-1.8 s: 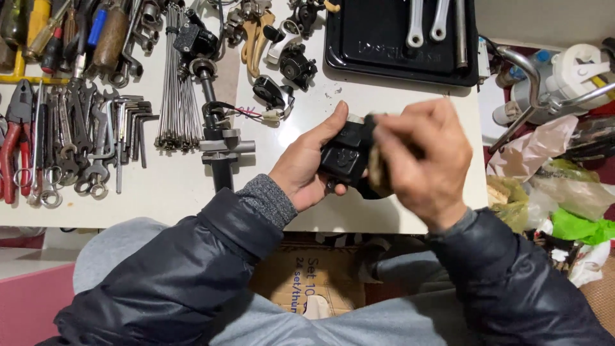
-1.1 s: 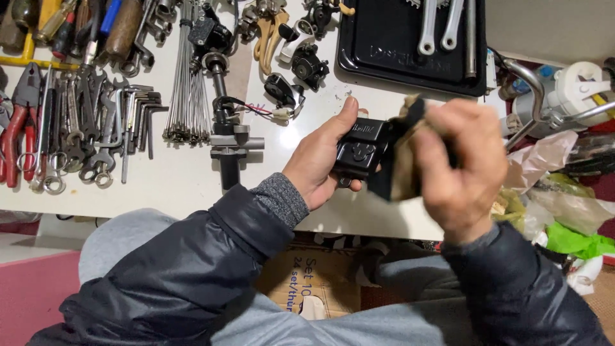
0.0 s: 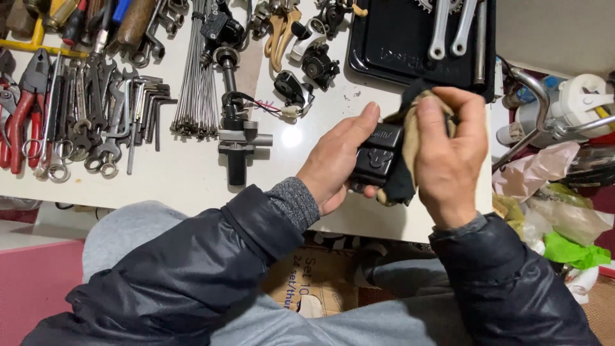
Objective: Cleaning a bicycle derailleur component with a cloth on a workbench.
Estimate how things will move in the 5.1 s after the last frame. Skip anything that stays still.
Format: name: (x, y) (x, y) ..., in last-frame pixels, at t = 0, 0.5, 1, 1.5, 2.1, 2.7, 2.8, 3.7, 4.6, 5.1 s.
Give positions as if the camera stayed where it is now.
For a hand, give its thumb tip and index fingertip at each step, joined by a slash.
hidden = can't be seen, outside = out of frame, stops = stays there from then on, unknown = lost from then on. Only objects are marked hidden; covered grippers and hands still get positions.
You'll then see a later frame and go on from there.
black plastic electronic module: (378, 155) (365, 148) hidden hidden (359, 148) (371, 146) (376, 148) (378, 134) (369, 143) (365, 148)
camouflage cloth: (411, 142) (395, 148) (405, 148) (411, 153) (405, 154) (457, 170) (428, 173) (391, 149) (394, 156) (402, 139)
left hand: (374, 104)/(389, 130) (362, 107)/(361, 107) (398, 151)/(393, 152) (397, 160)/(396, 152) (386, 114)/(387, 123) (383, 104)/(371, 89) (379, 94)/(375, 102) (383, 102)/(371, 99) (383, 105)/(396, 133) (368, 98)/(386, 127)
right hand: (426, 101)/(433, 94) (398, 130)/(402, 107) (452, 117)/(441, 110) (460, 131)/(455, 128) (426, 190)/(421, 153) (481, 188)/(480, 131) (414, 180)/(439, 116) (399, 130)/(386, 109) (383, 162)/(402, 113) (423, 123)/(415, 105)

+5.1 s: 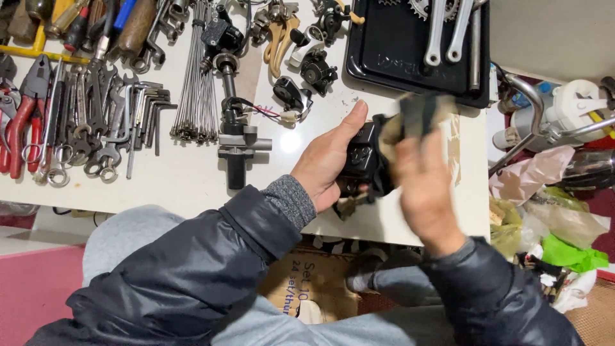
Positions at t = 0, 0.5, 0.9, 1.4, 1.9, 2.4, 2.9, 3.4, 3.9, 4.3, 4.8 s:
black plastic electronic module: (362, 154) (358, 156) (357, 147) (353, 152) (365, 163) (368, 162) (356, 157) (358, 141) (355, 148) (359, 137) (369, 149)
camouflage cloth: (399, 144) (378, 152) (372, 156) (409, 152) (408, 150) (392, 161) (389, 170) (373, 175) (369, 174) (364, 184) (393, 173)
left hand: (365, 105)/(383, 133) (348, 103)/(353, 132) (351, 95)/(348, 122) (363, 96)/(365, 142) (380, 112)/(391, 147) (381, 114)/(369, 139) (372, 112)/(366, 139) (358, 112)/(380, 128) (352, 107)/(382, 116) (343, 94)/(379, 122) (365, 103)/(377, 123)
right hand: (419, 129)/(411, 112) (371, 149)/(368, 144) (367, 141)/(370, 171) (434, 109)/(444, 102) (431, 106)/(431, 101) (399, 128)/(406, 126) (393, 133)/(392, 129) (371, 163)/(382, 157) (375, 145)/(383, 132) (376, 164)/(371, 156) (417, 132)/(420, 128)

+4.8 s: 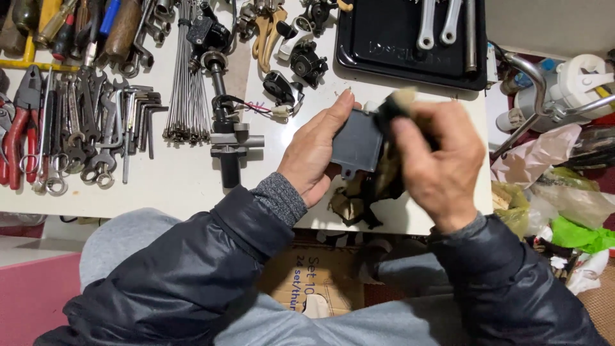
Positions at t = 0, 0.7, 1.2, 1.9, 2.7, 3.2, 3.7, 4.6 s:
black plastic electronic module: (357, 140) (337, 136) (338, 137) (348, 141) (339, 138) (344, 160) (327, 134) (325, 137)
camouflage cloth: (382, 163) (349, 173) (351, 174) (365, 163) (356, 170) (360, 173) (362, 176) (342, 177)
left hand: (348, 93)/(364, 113) (334, 92)/(343, 117) (336, 93)/(344, 117) (349, 93)/(355, 124) (345, 92)/(345, 110) (373, 113)/(360, 145) (314, 94)/(328, 110) (303, 101)/(329, 120)
right hand: (404, 119)/(407, 115) (354, 159)/(359, 164) (361, 153)/(366, 158) (376, 135)/(380, 143) (362, 148)/(368, 145) (367, 147)/(370, 140) (374, 148)/(375, 143) (337, 160)/(337, 157)

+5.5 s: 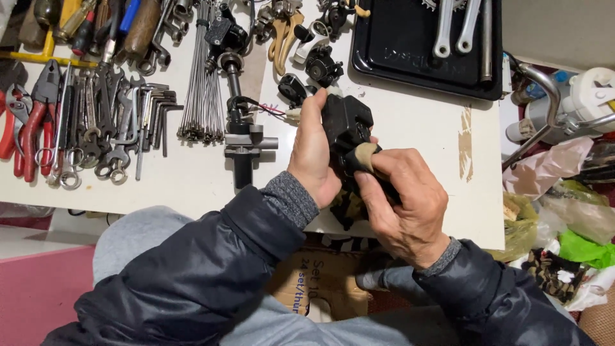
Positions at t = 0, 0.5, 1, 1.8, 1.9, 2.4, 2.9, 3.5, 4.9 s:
black plastic electronic module: (346, 128) (355, 127) (352, 135) (356, 132) (359, 133) (356, 130) (353, 132) (355, 130) (372, 144)
camouflage cloth: (356, 185) (355, 185) (363, 192) (368, 199) (369, 196) (361, 194) (389, 190) (391, 195) (383, 188)
left hand: (323, 92)/(355, 114) (331, 90)/(369, 105) (331, 98)/(362, 114) (337, 93)/(361, 107) (334, 91)/(358, 102) (332, 94)/(368, 109) (328, 92)/(373, 116) (330, 91)/(372, 111) (360, 101)/(392, 126)
right hand: (364, 167)/(364, 161) (361, 162)/(360, 153) (370, 148)/(372, 144) (365, 158)/(361, 150) (369, 159)/(364, 152) (377, 148)/(370, 140) (401, 147)/(393, 135) (397, 153)/(394, 142) (395, 133)/(392, 121)

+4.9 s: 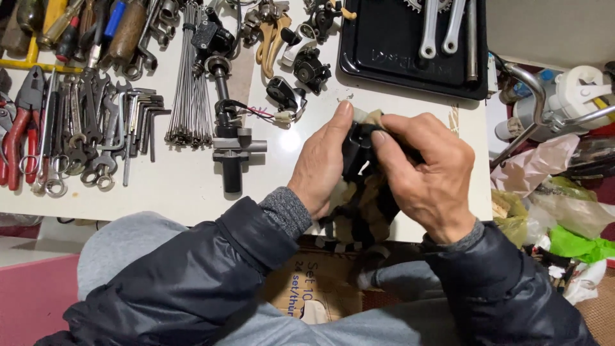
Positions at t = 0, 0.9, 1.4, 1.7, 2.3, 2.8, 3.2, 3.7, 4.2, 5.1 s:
black plastic electronic module: (357, 144) (365, 142) (352, 149) (362, 153) (366, 160) (367, 157) (354, 157) (354, 149) (356, 152) (348, 143)
camouflage cloth: (369, 187) (383, 189) (377, 187) (390, 183) (389, 186) (391, 189) (364, 188) (367, 190) (366, 190) (371, 197)
left hand: (345, 102)/(378, 126) (358, 117)/(367, 122) (338, 89)/(376, 124) (355, 95)/(381, 136) (358, 92)/(387, 157) (358, 90)/(344, 153) (348, 97)/(369, 128) (335, 99)/(352, 141) (337, 102)/(363, 137) (359, 113)/(359, 128)
right hand: (379, 133)/(376, 121) (377, 155)/(371, 150) (388, 151)/(384, 133) (419, 118)/(419, 104) (412, 114)/(408, 109) (404, 122)/(397, 114) (370, 149)/(369, 136) (378, 134)/(378, 132) (374, 140)/(373, 146) (379, 146)/(375, 147)

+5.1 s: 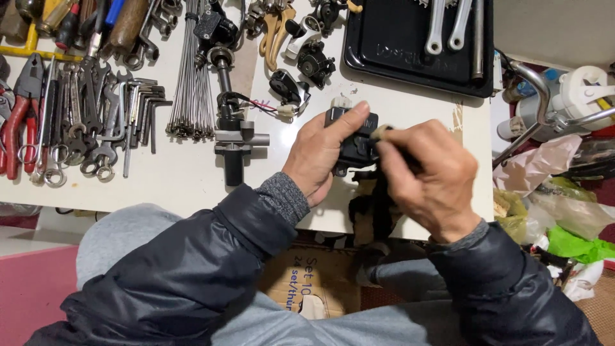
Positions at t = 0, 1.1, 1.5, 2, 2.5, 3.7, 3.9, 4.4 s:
black plastic electronic module: (353, 137) (351, 139) (353, 138) (357, 129) (386, 145) (364, 131) (364, 131) (354, 120)
left hand: (365, 107)/(364, 122) (352, 98)/(365, 103) (355, 103)/(360, 98) (340, 86)/(355, 112) (393, 137)/(357, 115) (372, 113)/(373, 123) (369, 115)/(372, 121) (359, 102)/(359, 112)
right hand: (384, 141)/(380, 142) (371, 154)/(369, 146) (369, 160)/(368, 144) (373, 149)/(387, 111) (417, 128)/(413, 108) (401, 131)/(397, 110) (400, 139)/(398, 117) (387, 144)/(387, 124)

